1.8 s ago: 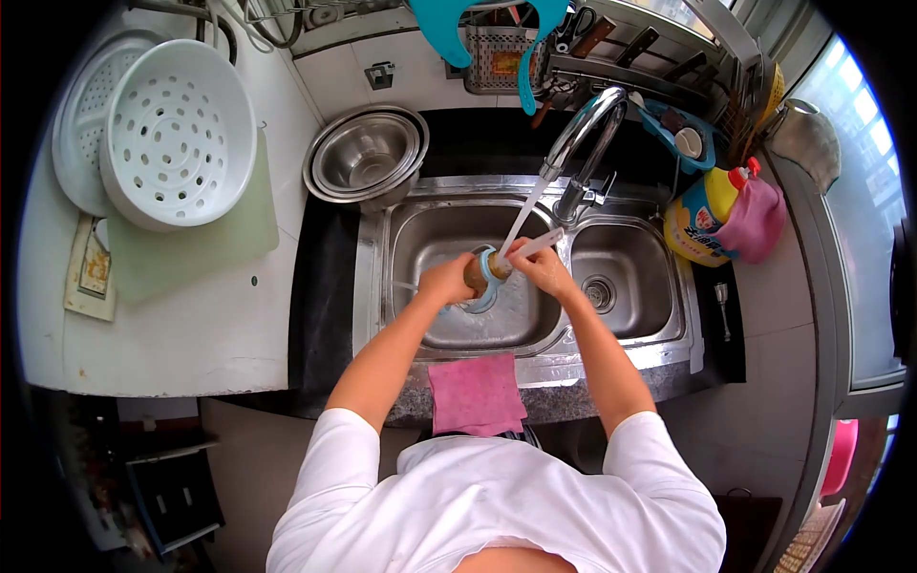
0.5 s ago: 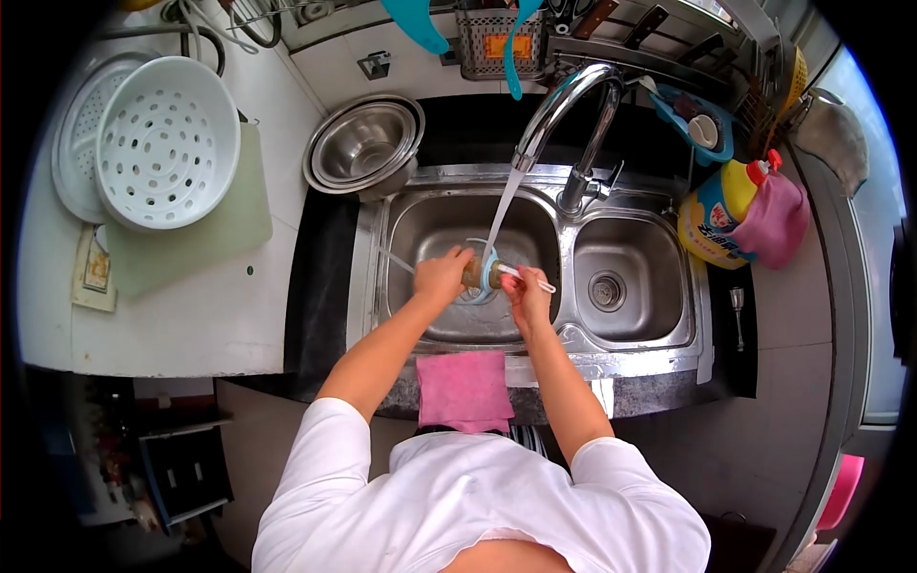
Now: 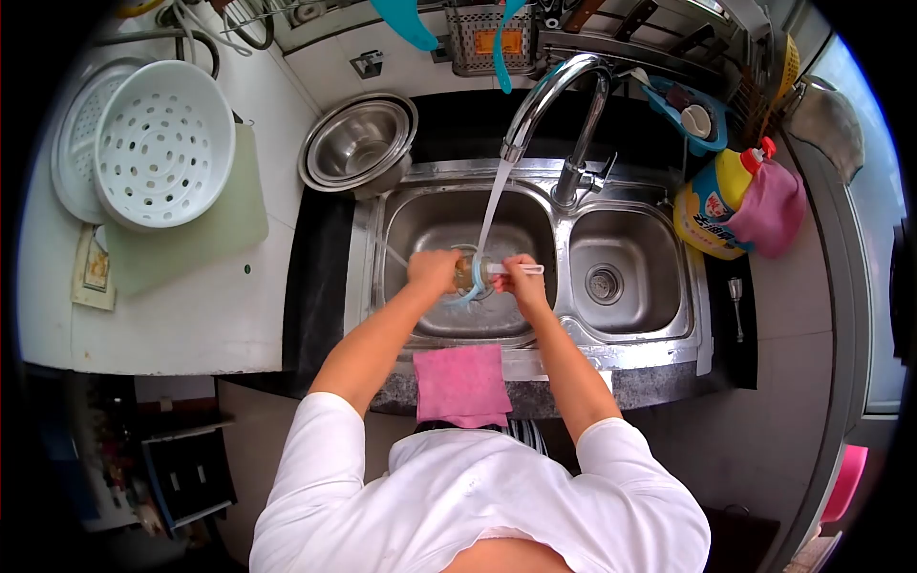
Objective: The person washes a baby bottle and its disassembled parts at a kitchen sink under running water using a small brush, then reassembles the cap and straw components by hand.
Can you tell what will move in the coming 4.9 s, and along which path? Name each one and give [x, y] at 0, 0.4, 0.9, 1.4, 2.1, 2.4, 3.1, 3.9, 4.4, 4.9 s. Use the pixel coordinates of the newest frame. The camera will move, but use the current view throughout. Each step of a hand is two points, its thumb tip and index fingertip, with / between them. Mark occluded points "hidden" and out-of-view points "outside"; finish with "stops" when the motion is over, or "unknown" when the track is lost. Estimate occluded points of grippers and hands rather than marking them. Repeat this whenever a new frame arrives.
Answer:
clear baby bottle with blue handles: [464, 274] [450, 268] [456, 268] [444, 278] [477, 262] [480, 256] [472, 258] [470, 264] [461, 270] [472, 257]
white-handled sponge bottle brush: [502, 269] [489, 273] [493, 258] [498, 257] [530, 225] [555, 222] [534, 236] [523, 252] [501, 246] [517, 222]
blue bottle cap with straw: [405, 266] [406, 264] [407, 261] [399, 267] [432, 298] [435, 293] [429, 289] [392, 301] hidden hidden
left hand: [449, 288]/[454, 264] [436, 289]/[439, 263] [441, 287]/[444, 262] [427, 274]/[422, 268] [463, 288]/[462, 249] [470, 278]/[474, 237] [466, 281]/[471, 243] [433, 290]/[427, 236] [437, 298]/[437, 252] [469, 284]/[461, 248]
right hand: [508, 261]/[507, 264] [492, 268]/[491, 270] [497, 248]/[497, 251] [482, 251]/[466, 256] [517, 236]/[518, 258] [537, 236]/[538, 260] [496, 250]/[498, 238] [504, 247]/[481, 250] [497, 251]/[468, 253] [488, 247]/[495, 226]

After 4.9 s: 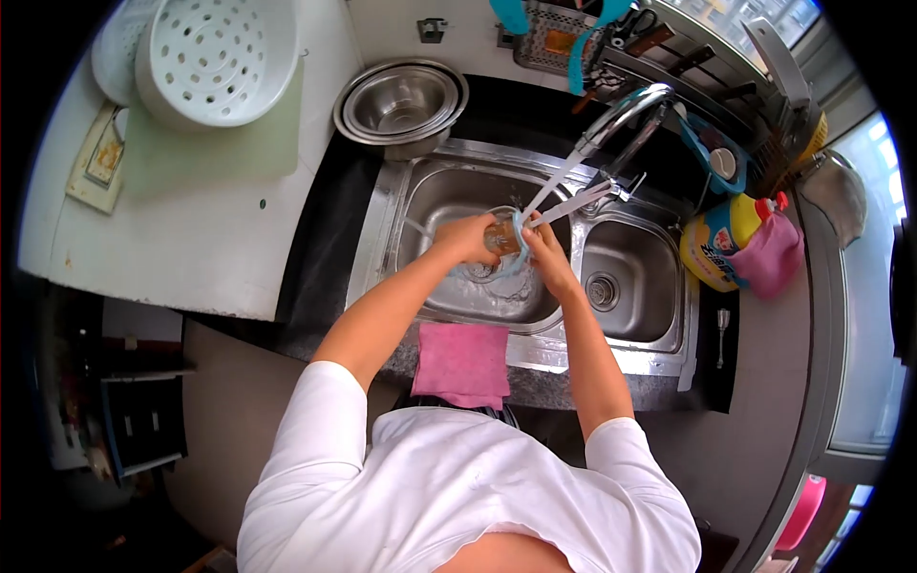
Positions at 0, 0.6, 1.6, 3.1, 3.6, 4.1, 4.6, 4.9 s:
clear baby bottle with blue handles: [503, 238] [479, 239] [483, 243] [474, 247] stops
white-handled sponge bottle brush: [555, 213] [529, 232] [534, 236] [529, 239] [528, 250] [520, 239] [514, 249] [515, 248]
blue bottle cap with straw: hidden [426, 258] [434, 268] [422, 267] [424, 265] [422, 275] stops
left hand: [495, 263]/[490, 227] [466, 261]/[479, 227] [473, 270]/[477, 238] [463, 272]/[470, 246] [470, 270]/[474, 238] [468, 268]/[465, 233] stops
right hand: [525, 231]/[529, 214] [525, 233]/[526, 234] [536, 226]/[534, 231] [534, 238]/[525, 235] [528, 246]/[526, 247] [528, 230]/[526, 234] [522, 237]/[521, 242] [520, 240]/[520, 244]

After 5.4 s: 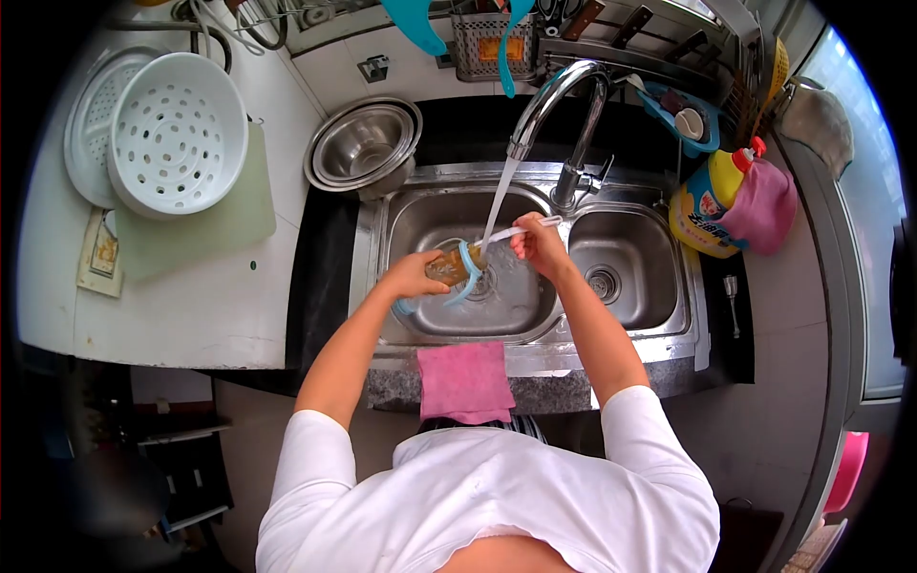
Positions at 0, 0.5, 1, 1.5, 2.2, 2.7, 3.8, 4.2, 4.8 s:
clear baby bottle with blue handles: [451, 266] [452, 269] [462, 268] [450, 263] [457, 267] [453, 273] [459, 270] [474, 262] [474, 269]
white-handled sponge bottle brush: [509, 232] [500, 261] [500, 244] [492, 243] [499, 245] [502, 262] [499, 241] [512, 235] [498, 265]
blue bottle cap with straw: [404, 305] [407, 302] [422, 303] [415, 302] [419, 305] [408, 309] [414, 306] [443, 296] [456, 309]
left hand: [446, 290]/[442, 259] [446, 292]/[444, 260] [457, 289]/[455, 261] [447, 291]/[446, 255] [452, 291]/[451, 257] [442, 294]/[442, 260] [450, 297]/[448, 268] [466, 287]/[472, 249] [474, 292]/[466, 254]
right hand: [521, 220]/[518, 224] [503, 250]/[504, 254] [504, 232]/[503, 238] [493, 232]/[495, 239] [509, 232]/[506, 240] [507, 249]/[506, 256] [504, 227]/[504, 237] [505, 222]/[509, 234] [493, 264]/[498, 266]

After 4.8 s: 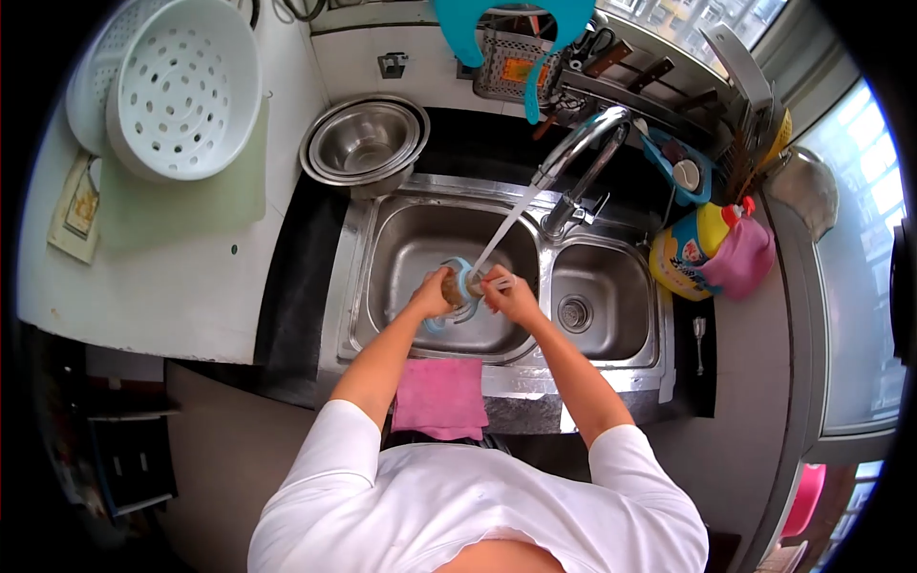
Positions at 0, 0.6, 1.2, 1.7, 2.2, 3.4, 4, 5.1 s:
clear baby bottle with blue handles: [457, 285] [460, 282] [461, 284] [462, 284] [463, 285] [474, 266] [482, 271] [496, 310]
white-handled sponge bottle brush: [489, 285] [488, 284] [492, 274] [493, 264] [504, 234] [617, 195] [505, 265] [477, 276]
blue bottle cap with straw: [434, 322] [437, 319] [439, 324] [442, 324] [446, 325] [443, 305] [448, 310] [466, 283]
left hand: [455, 308]/[451, 268] [454, 299]/[452, 267] [456, 307]/[456, 273] [461, 309]/[456, 270] [466, 314]/[459, 276] [469, 297]/[470, 248] [473, 296]/[483, 261] [458, 259]/[465, 259]
right hand: [483, 284]/[487, 286] [479, 282]/[484, 284] [484, 269]/[489, 274] [477, 273]/[480, 256] [490, 227]/[482, 239] [603, 214]/[602, 197] [483, 287]/[497, 248] [478, 299]/[496, 296]

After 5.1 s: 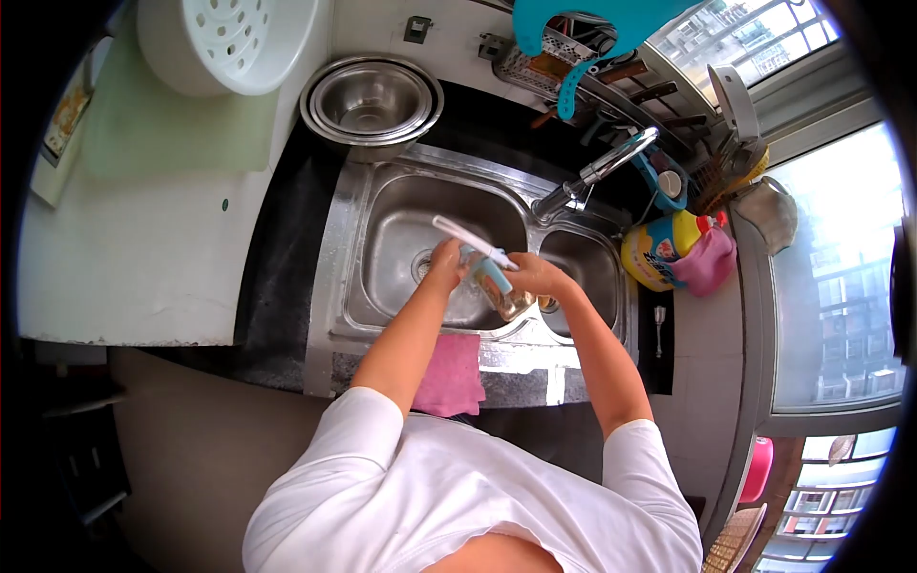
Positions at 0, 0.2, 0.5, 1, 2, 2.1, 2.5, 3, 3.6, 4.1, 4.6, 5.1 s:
clear baby bottle with blue handles: [500, 288] [514, 271] [532, 273] [545, 276] [442, 165] [435, 157] [441, 153] [435, 156] [438, 193] [445, 194] [450, 187] [515, 207]
white-handled sponge bottle brush: [491, 254] [506, 229] [512, 230] [531, 229] [523, 204] [519, 209] [525, 208] [543, 191] hidden hidden hidden hidden
blue bottle cap with straw: [464, 259] [474, 255] [467, 254] [456, 238] [420, 226] [418, 221] [426, 220] [421, 226] [409, 250] [412, 252] [425, 251] [469, 262]
left hand: [460, 235]/[464, 235] [480, 242]/[484, 237] [477, 248]/[478, 239] [462, 223]/[463, 224] [413, 188]/[425, 198] [405, 183]/[420, 192] [411, 180]/[426, 187] [406, 184]/[425, 197] [404, 216]/[416, 225] [408, 216]/[422, 221] [418, 208]/[433, 220] [473, 220]/[481, 231]
right hand: [495, 276]/[504, 274] [504, 260]/[516, 270] [517, 259]/[528, 269] [536, 262]/[544, 275] [530, 224]/[523, 230] [527, 227]/[521, 237] [532, 226]/[522, 245] [535, 214]/[525, 225] unknown

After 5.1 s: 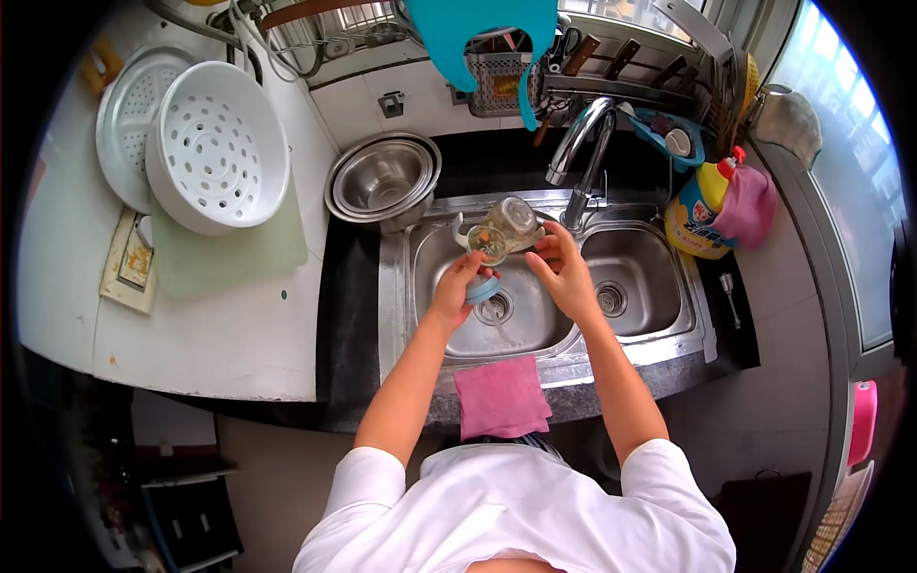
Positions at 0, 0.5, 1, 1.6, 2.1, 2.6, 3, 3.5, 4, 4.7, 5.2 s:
clear baby bottle with blue handles: [504, 231] [552, 253] [644, 287] [652, 274] [571, 290] [557, 291] [565, 289] [576, 282] [582, 282] [515, 356] [500, 394]
blue bottle cap with straw: [483, 291] [492, 301] [457, 256] [448, 264] [447, 251] [454, 257] [456, 257] [467, 260] [464, 256] [451, 262] [476, 281]
left hand: [474, 254]/[488, 261] [495, 265]/[503, 264] [434, 233]/[444, 241] [432, 248]/[437, 248] [424, 235]/[433, 233] [428, 238]/[440, 236] [431, 237]/[447, 233] [448, 240]/[486, 239] [453, 243]/[482, 238] [446, 251]/[470, 242] [468, 270]/[493, 265]
right hand: [532, 258]/[546, 225] [556, 268]/[573, 224] [650, 295]/[662, 264] [644, 283]/[665, 260] [603, 291]/[575, 283] [591, 290]/[555, 286] [600, 288]/[566, 281] [611, 285]/[575, 275] [617, 286]/[582, 277] [542, 374]/[522, 350] [514, 405]/[510, 372]

